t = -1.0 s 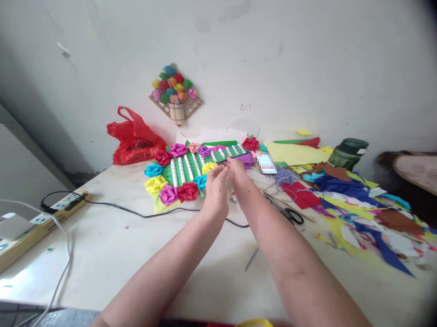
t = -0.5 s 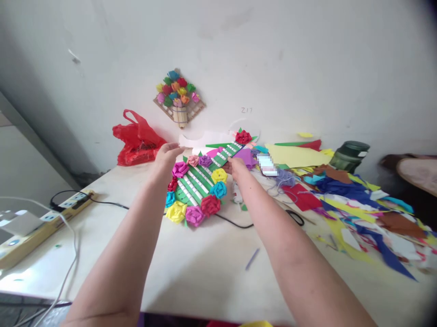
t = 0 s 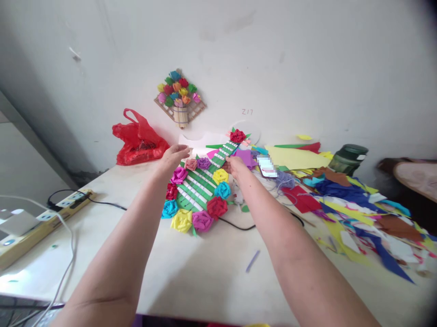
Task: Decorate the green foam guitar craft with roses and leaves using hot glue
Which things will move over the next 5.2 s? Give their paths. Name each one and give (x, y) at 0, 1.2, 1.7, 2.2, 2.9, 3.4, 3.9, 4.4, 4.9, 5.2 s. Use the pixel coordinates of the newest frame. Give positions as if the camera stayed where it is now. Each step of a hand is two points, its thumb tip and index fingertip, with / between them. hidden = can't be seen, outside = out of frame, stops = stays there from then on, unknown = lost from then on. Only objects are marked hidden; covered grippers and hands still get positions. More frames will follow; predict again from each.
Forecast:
green foam guitar with roses: (200, 184) (194, 192) (195, 190) (197, 188) (198, 190) stops
green leaf with thin stem: hidden hidden (250, 182) (250, 182) (250, 181) (247, 163) (254, 142) (225, 159) (219, 163) (220, 163)
left hand: (192, 150)/(190, 149) (208, 168)/(204, 163) unknown
right hand: (224, 158)/(221, 157) (214, 158)/(212, 160) (237, 163)/(238, 164) (252, 177)/(253, 175) (254, 183)/(254, 180) (255, 169)/(251, 167) (244, 148)/(244, 148) (218, 166)/(220, 166) (213, 170)/(214, 170) (214, 168)/(213, 169)

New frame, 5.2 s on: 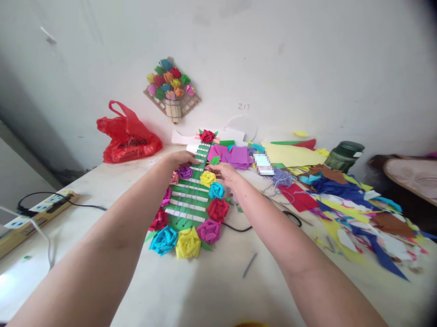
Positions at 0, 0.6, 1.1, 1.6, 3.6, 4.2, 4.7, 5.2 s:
green leaf with thin stem: (215, 161) (215, 159) (217, 160) (217, 160) (216, 163) (217, 163) (228, 158) (240, 154)
right hand: (209, 166)/(208, 168) (210, 167)/(209, 167) (208, 160)/(209, 166) (208, 162)/(209, 165) (212, 161)/(208, 168) (208, 166)/(208, 168) (220, 160)/(219, 164) (231, 154)/(231, 157)

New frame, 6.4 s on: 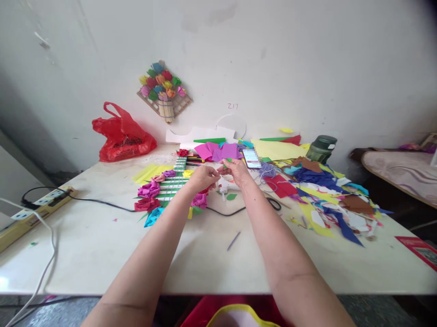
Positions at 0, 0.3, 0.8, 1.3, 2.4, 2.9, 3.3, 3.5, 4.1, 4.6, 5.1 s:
green foam guitar with roses: (173, 184) (173, 184) (173, 184) (173, 184) (179, 173) (180, 165) stops
green leaf with thin stem: (227, 162) (227, 162) (193, 146) (152, 155) (156, 142) (158, 135) (173, 134) (190, 141) (225, 167) (234, 172) (232, 172)
left hand: (220, 179)/(219, 180) (219, 179)/(218, 180) (191, 164)/(189, 167) (156, 168)/(153, 168) (161, 154)/(159, 152) (167, 144)/(164, 146) (178, 148)/(176, 152) (194, 155)/(192, 158) (223, 183)/(221, 184) (227, 189)/(227, 191) (227, 189)/(227, 191)
right hand: (222, 160)/(220, 163) (221, 160)/(219, 162) (219, 154)/(212, 161) (201, 162)/(200, 170) (196, 158)/(198, 159) (195, 153)/(196, 154) unknown

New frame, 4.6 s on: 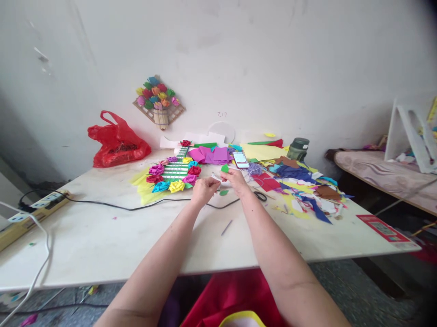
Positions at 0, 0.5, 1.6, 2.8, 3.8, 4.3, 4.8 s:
green foam guitar with roses: (176, 169) (176, 169) (176, 169) (176, 169) (176, 169) (176, 169) (178, 158)
green leaf with thin stem: (225, 169) (223, 168) (224, 168) (216, 163) (153, 164) (143, 168) (136, 171)
left hand: (219, 184)/(219, 187) (219, 183)/(219, 186) (221, 183)/(221, 186) (219, 174)/(218, 179) (165, 169)/(166, 172) (156, 172)/(159, 173) (147, 175)/(149, 175)
right hand: (221, 172)/(223, 178) (220, 172)/(223, 177) (220, 171)/(223, 177) (263, 178)/(259, 176) unknown

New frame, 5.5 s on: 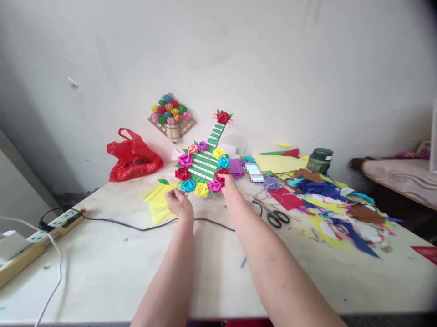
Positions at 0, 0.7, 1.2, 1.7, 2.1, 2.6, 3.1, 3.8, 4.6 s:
green foam guitar with roses: (205, 163) (197, 173) (192, 179) stops
green leaf with thin stem: (164, 182) (178, 183) (205, 177) (228, 184) (234, 188) (236, 190) (236, 193) stops
left hand: (175, 188)/(177, 191) (186, 188)/(187, 190) (207, 187)/(206, 190) (231, 196)/(228, 201) (232, 201)/(229, 206) (235, 204)/(231, 209) stops

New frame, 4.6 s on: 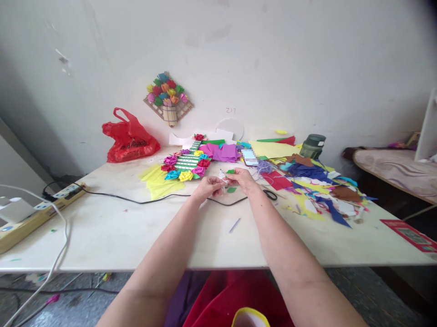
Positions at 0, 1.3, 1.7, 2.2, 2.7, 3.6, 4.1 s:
right hand: (225, 176)/(228, 175) (224, 174)/(227, 176) (225, 174)/(227, 179) (224, 172)/(226, 177) (226, 171)/(229, 177) (232, 166)/(229, 172) (229, 171)/(228, 174)

